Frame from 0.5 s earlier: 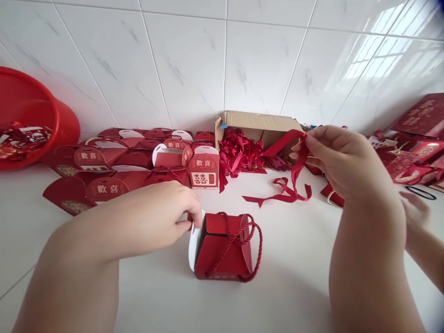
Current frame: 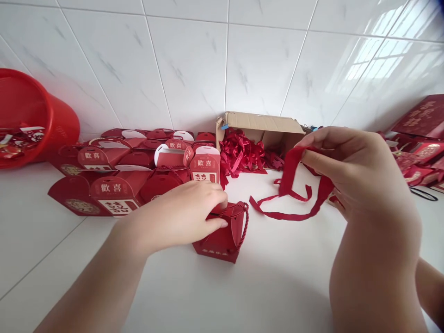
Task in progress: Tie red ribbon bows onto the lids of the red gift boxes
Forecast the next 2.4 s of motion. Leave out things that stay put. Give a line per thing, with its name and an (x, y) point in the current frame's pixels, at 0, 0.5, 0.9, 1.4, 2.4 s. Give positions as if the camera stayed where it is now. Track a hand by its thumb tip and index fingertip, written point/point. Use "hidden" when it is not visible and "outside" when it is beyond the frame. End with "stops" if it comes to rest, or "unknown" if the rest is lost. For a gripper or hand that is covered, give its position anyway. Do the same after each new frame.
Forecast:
long red satin ribbon: (305, 176) (320, 199) (309, 207) (269, 242) (272, 247)
left hand: (220, 217)/(213, 221) (220, 221)/(219, 224) (224, 159)/(220, 171) (240, 184)/(234, 196) (223, 210)/(226, 212)
right hand: (300, 157)/(298, 156) (283, 164)/(287, 175) (275, 179)/(289, 196) (239, 208)/(228, 184) (247, 214)/(272, 221)

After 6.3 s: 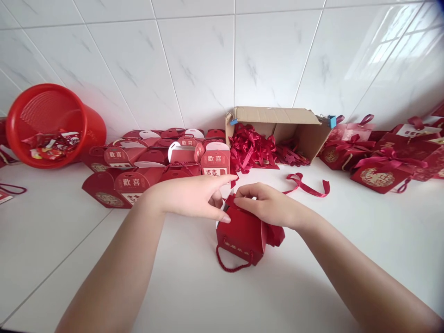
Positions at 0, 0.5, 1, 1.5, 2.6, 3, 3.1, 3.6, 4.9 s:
red gift box with rope handles: (241, 230) (241, 232) (238, 229) (239, 261) stops
long red satin ribbon: (273, 232) (273, 232) (255, 212) (248, 206) (245, 242) (250, 250) (250, 251) (249, 248) (240, 234)
left hand: (231, 220)/(237, 180) (219, 204)/(224, 206) (204, 165)/(202, 169) (216, 172)/(216, 166) (185, 227)/(158, 244) (190, 234)/(159, 244) (194, 238)/(164, 247) (195, 243)/(174, 266) (172, 254)/(170, 252)
right hand: (238, 204)/(243, 214) (236, 204)/(242, 216) (239, 195)/(238, 201) (283, 224)/(280, 210) (316, 252)/(326, 254) (313, 269)/(330, 269) (310, 271)/(331, 272) (309, 272)/(326, 275) (295, 253)/(295, 249)

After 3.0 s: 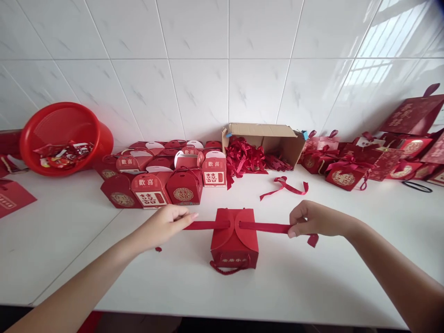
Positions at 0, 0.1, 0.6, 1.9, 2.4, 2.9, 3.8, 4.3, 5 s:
long red satin ribbon: (243, 226) (242, 228) (242, 228) (236, 221) (234, 220) (235, 218) (251, 220) (257, 218) (258, 214)
left hand: (199, 216)/(175, 224) (201, 220)/(178, 227) (201, 225)/(185, 244) (181, 238)/(181, 234) (156, 226)/(156, 216) (157, 222)/(157, 216) (181, 159)/(182, 160) (217, 106)/(221, 112) (214, 98)/(220, 111)
right hand: (287, 236)/(301, 238) (285, 239)/(301, 241) (286, 242)/(300, 246) (278, 234)/(278, 230) (298, 217)/(301, 217) (309, 213)/(309, 215) (304, 148)/(295, 153) (276, 118)/(260, 148) (276, 110)/(263, 139)

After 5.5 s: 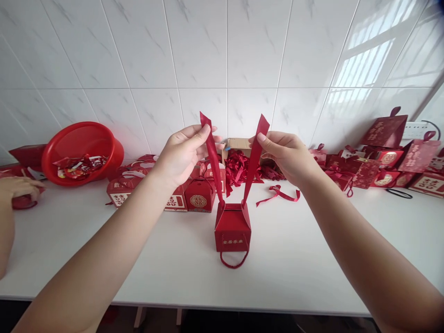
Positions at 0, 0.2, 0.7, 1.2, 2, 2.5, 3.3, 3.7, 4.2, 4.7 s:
red gift box with rope handles: (232, 228) (232, 227) (234, 226) (234, 226) (234, 226) (234, 226) (235, 224) (235, 220) stops
long red satin ribbon: (246, 191) (246, 190) (235, 161) (234, 172) (235, 207) (238, 214) (236, 214) (241, 211) (248, 197) (239, 204)
left hand: (212, 126)/(215, 132) (217, 128)/(218, 135) (245, 151)/(234, 134) (227, 156)/(230, 147) (178, 201)/(182, 197) (219, 211)/(215, 214) (228, 219)/(204, 216) (232, 215)/(226, 207) (239, 196)/(239, 187) (230, 204)/(229, 194)
right hand: (258, 134)/(254, 148) (256, 134)/(250, 146) (240, 153)/(235, 160) (242, 163)/(232, 166) (297, 210)/(298, 220) (261, 205)/(259, 210) (254, 210)/(264, 218) (262, 200)/(269, 213) (256, 199)/(252, 199) (241, 200)/(242, 209)

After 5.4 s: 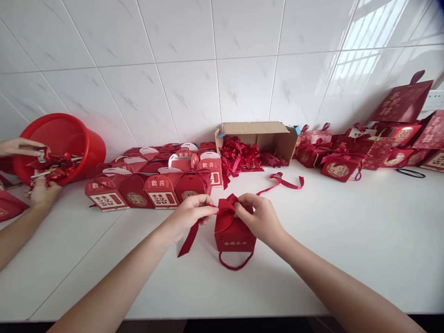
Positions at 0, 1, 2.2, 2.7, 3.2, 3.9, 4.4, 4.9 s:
red gift box with rope handles: (235, 228) (236, 229) (238, 233) (233, 233) (233, 246) stops
long red satin ribbon: (228, 206) (236, 203) (233, 207) (233, 200) (237, 224) (239, 227) (238, 232) (239, 232)
left hand: (220, 207)/(211, 214) (241, 206)/(241, 192) (228, 207)/(230, 211) (232, 207)/(232, 203) (232, 215)/(232, 216) (229, 220)/(233, 219) (230, 218)/(233, 220) (234, 219)/(230, 227)
right hand: (238, 207)/(236, 213) (237, 200)/(242, 221) (237, 207)/(235, 214) (235, 202)/(232, 213) (246, 227)/(241, 231) (242, 216)/(231, 207) (247, 223)/(227, 231) (246, 227)/(229, 237)

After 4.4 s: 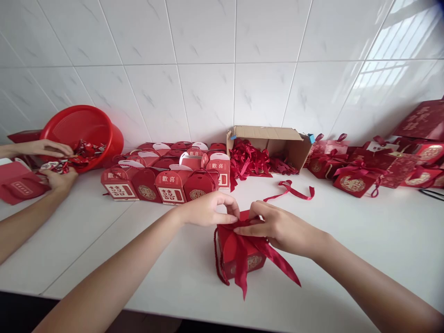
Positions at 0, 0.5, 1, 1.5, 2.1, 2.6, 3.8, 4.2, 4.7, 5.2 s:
long red satin ribbon: (244, 236) (246, 236) (247, 231) (249, 233) (250, 228) (250, 230) (251, 234) (249, 236) stops
left hand: (238, 220)/(240, 223) (241, 223)/(236, 229) (243, 210)/(248, 219) (248, 212)/(242, 223) (250, 216)/(236, 226) (250, 222)/(224, 221) (250, 234)/(242, 233) (250, 238)/(243, 237) (249, 236)/(233, 239) (248, 235)/(237, 239)
right hand: (255, 227)/(234, 233) (253, 232)/(235, 240) (256, 232)/(237, 240) (258, 228)/(240, 242) (255, 221)/(256, 216) (258, 221)/(267, 216) (259, 246)/(260, 221) (252, 260)/(242, 266) (247, 274)/(244, 281) (243, 282)/(237, 285)

